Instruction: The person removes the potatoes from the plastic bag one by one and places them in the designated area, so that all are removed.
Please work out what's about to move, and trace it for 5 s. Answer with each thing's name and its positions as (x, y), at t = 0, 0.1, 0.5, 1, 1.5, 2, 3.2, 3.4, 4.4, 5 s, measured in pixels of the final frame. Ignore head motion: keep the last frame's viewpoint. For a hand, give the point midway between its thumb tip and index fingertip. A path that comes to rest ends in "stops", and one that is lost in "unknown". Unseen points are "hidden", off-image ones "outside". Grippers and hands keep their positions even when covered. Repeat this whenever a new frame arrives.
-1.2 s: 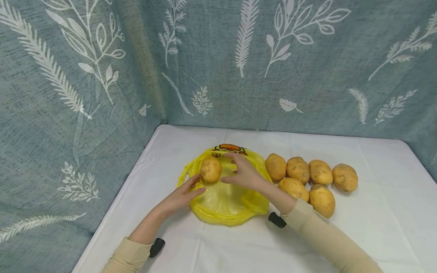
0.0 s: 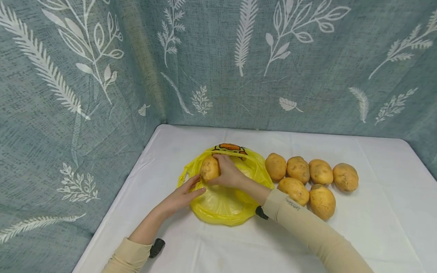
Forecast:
yellow potato: (210, 170) (210, 170) (213, 169) (225, 171) (237, 171) (251, 172) (294, 182) (300, 183) (333, 191) (351, 198)
right hand: (203, 167) (203, 168) (206, 167) (217, 168) (229, 168) (242, 170) (286, 178) (292, 178) (325, 186) (341, 194)

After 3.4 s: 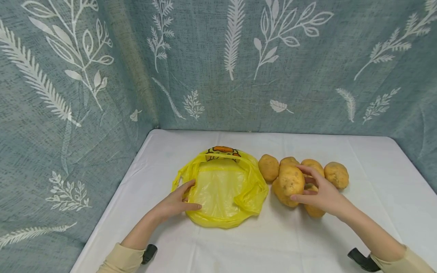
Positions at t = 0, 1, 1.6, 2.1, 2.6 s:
yellow potato: (292, 182) (324, 189) (341, 195) (341, 201) hidden
right hand: (284, 178) (316, 185) (332, 192) (332, 198) unknown

